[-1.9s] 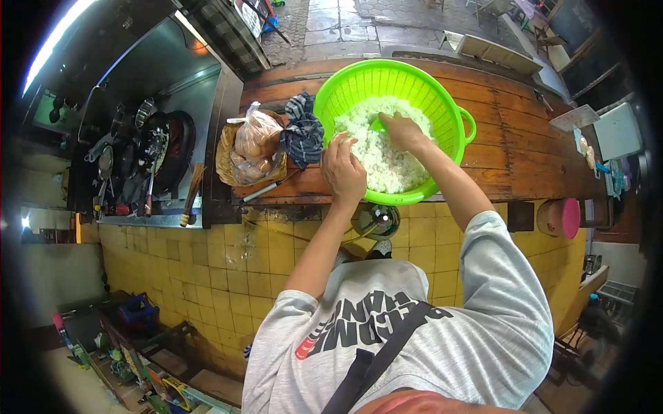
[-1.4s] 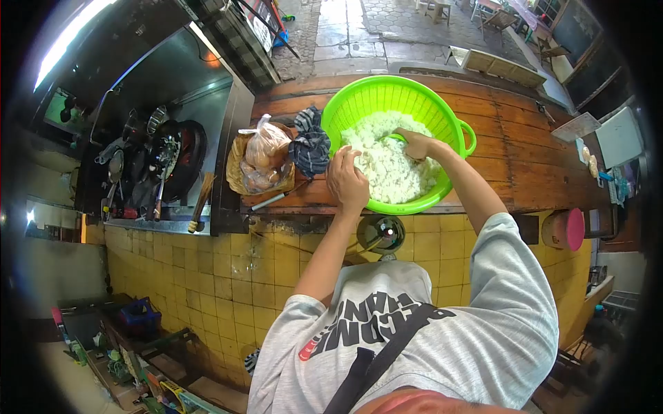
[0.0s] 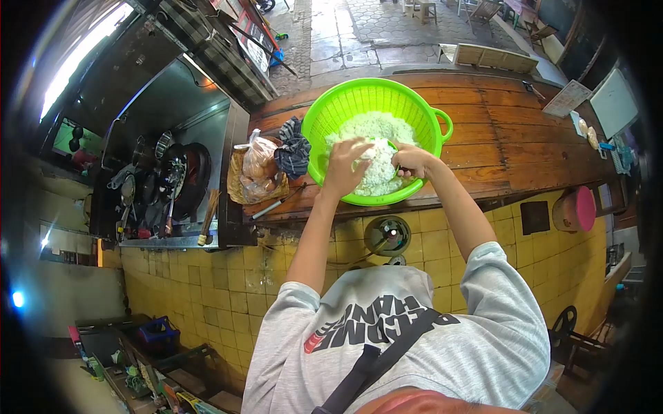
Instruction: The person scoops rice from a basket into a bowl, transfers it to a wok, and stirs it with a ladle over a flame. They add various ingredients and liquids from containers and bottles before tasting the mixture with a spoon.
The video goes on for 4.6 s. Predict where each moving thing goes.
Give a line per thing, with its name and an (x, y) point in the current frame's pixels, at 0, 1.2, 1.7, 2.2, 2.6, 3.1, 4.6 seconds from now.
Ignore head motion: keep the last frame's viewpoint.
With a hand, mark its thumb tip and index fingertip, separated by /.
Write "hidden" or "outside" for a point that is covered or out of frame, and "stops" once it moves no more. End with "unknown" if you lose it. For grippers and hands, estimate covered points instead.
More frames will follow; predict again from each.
small green plastic bowl: (379, 153) (407, 134) (337, 92) (158, 159) (177, 162) (181, 178) hidden
left hand: (363, 158)/(370, 145) (336, 152)/(333, 144) (179, 271)/(180, 269) (179, 320)/(178, 319) (166, 310)/(165, 308) (140, 245)/(142, 244) (135, 209)/(135, 200)
right hand: (396, 165)/(381, 146) (411, 141)/(405, 133) (342, 105)/(339, 98) (161, 164)/(162, 159) (176, 161)/(180, 151) (181, 186)/(184, 178) (156, 192)/(157, 184)

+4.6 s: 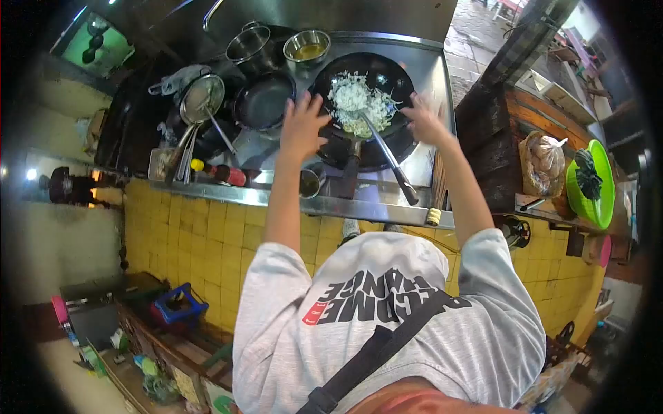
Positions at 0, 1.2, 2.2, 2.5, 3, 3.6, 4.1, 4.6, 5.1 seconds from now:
black wok with handle: (363, 96) (363, 96) (364, 100) (365, 101) (365, 98) (365, 99) (361, 111) (362, 116) (358, 123)
long metal ladle: (382, 145) (382, 145) (377, 109) (392, 113) (386, 120) (381, 107) (372, 136) (387, 139) (384, 143)
left hand: (334, 132)/(328, 111) (313, 121)/(325, 105) (350, 188)/(342, 175) (358, 183)/(346, 177) (369, 177)/(362, 175) (363, 169)/(363, 175) (362, 158)/(359, 164) (367, 184)/(365, 190) (375, 206)/(370, 214)
right hand: (405, 120)/(402, 104) (407, 132)/(415, 115) (392, 162)/(402, 157) (405, 154)/(415, 154) (405, 162)/(415, 163) (396, 147)/(407, 149) (436, 177)/(431, 163) (427, 188)/(422, 169) (425, 192)/(421, 171)

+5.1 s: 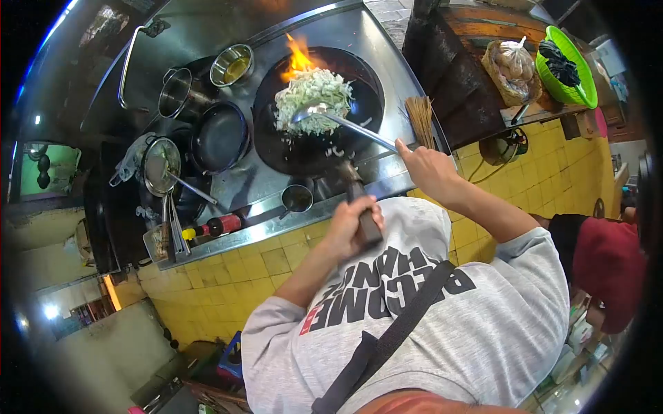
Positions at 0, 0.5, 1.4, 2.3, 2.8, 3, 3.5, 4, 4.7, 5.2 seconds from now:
black wok with handle: (317, 116) (313, 103) (316, 88) (305, 114) (307, 118) (308, 108) (307, 114) (300, 91) stops
long metal ladle: (352, 126) (345, 88) (354, 89) (338, 129) (343, 128) (347, 117) (351, 102) (322, 91) (335, 98) (311, 101)
left hand: (374, 198)/(373, 207) (349, 173)/(347, 178) (338, 164)/(338, 168) (375, 187)/(376, 196) (368, 183)/(369, 193) (357, 178)/(357, 188) (362, 192)/(362, 200) (342, 162)/(337, 165) stops
right hand: (416, 158)/(402, 138) (415, 141)/(414, 128) (372, 131)/(378, 133) (429, 150)/(410, 137) (421, 155)/(406, 140) (422, 150)/(405, 131) (429, 135)/(417, 117) (365, 127)/(376, 125) (386, 130)/(396, 130) (352, 126)/(365, 130)

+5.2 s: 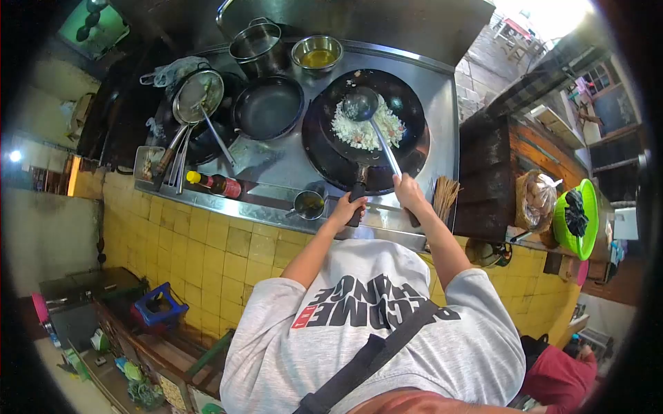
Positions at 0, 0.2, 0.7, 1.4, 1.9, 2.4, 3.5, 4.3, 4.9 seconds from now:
black wok with handle: (371, 117) (372, 117) (373, 117) (378, 145) (377, 140) (382, 150) (376, 119) (383, 121) (413, 168)
long metal ladle: (378, 135) (392, 130) (402, 151) (398, 177) (399, 174) (406, 157) (404, 143) (408, 137) (409, 170)
left hand: (367, 199)/(362, 200) (366, 200)/(360, 200) (366, 195)/(365, 198) (389, 223)/(385, 228) (371, 200)/(368, 207) (388, 237)/(383, 248) (368, 197)/(363, 198) (364, 199)/(362, 199) (397, 205)/(395, 213)
right hand: (395, 175)/(402, 184) (407, 172)/(413, 178) (415, 189)/(423, 192) (445, 229)/(437, 209) (436, 226)/(431, 208) (446, 217)/(443, 198) (408, 194)/(414, 197) (406, 171)/(408, 177) (432, 208)/(434, 209)

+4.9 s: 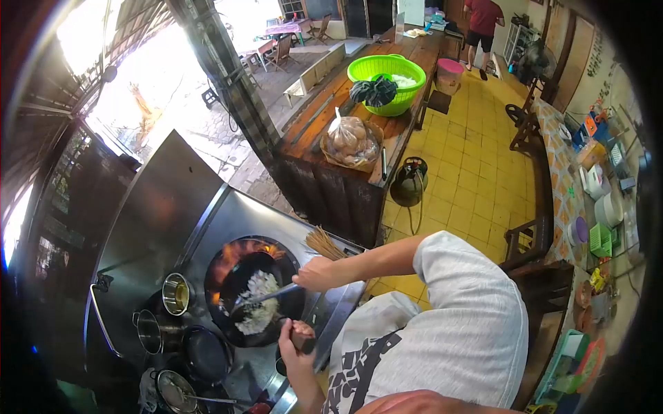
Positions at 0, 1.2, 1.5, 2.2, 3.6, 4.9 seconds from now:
black wok with handle: (259, 298) (259, 294) (248, 310) (230, 297) stops
long metal ladle: (266, 296) (280, 304) (268, 292) (259, 274) (227, 291) (253, 286)
left hand: (285, 321)/(292, 325) (303, 330)/(309, 336) (319, 333)/(323, 338) (297, 318)/(297, 323) stops
right hand: (306, 284)/(310, 280) (320, 304)/(314, 297) (323, 279)/(308, 272) (295, 279)/(298, 269) (271, 280)/(261, 276) (294, 287)/(305, 282)

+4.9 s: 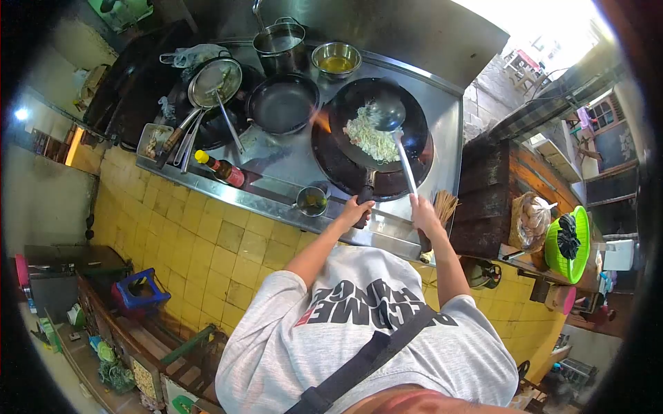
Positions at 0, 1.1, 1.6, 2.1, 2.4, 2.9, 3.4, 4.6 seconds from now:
black wok with handle: (377, 123) (380, 124) (383, 143) (389, 154) (390, 147) (384, 126) stops
long metal ladle: (400, 149) (402, 159) (403, 180) (405, 171) (411, 166) (396, 152) (409, 155) (397, 159)
left hand: (374, 201)/(368, 203) (377, 200)/(374, 203) (382, 212)/(378, 218) (399, 241)/(394, 248) (384, 226)/(379, 233) (371, 199)/(367, 201) (371, 201)/(366, 204) (372, 195)/(369, 199)
right hand: (413, 195)/(416, 204) (413, 197)/(419, 206) (450, 231)/(442, 209) (437, 233)/(436, 211) (441, 227)/(438, 205) (405, 196)/(411, 198) (417, 200)/(425, 203) (406, 197)/(413, 199)

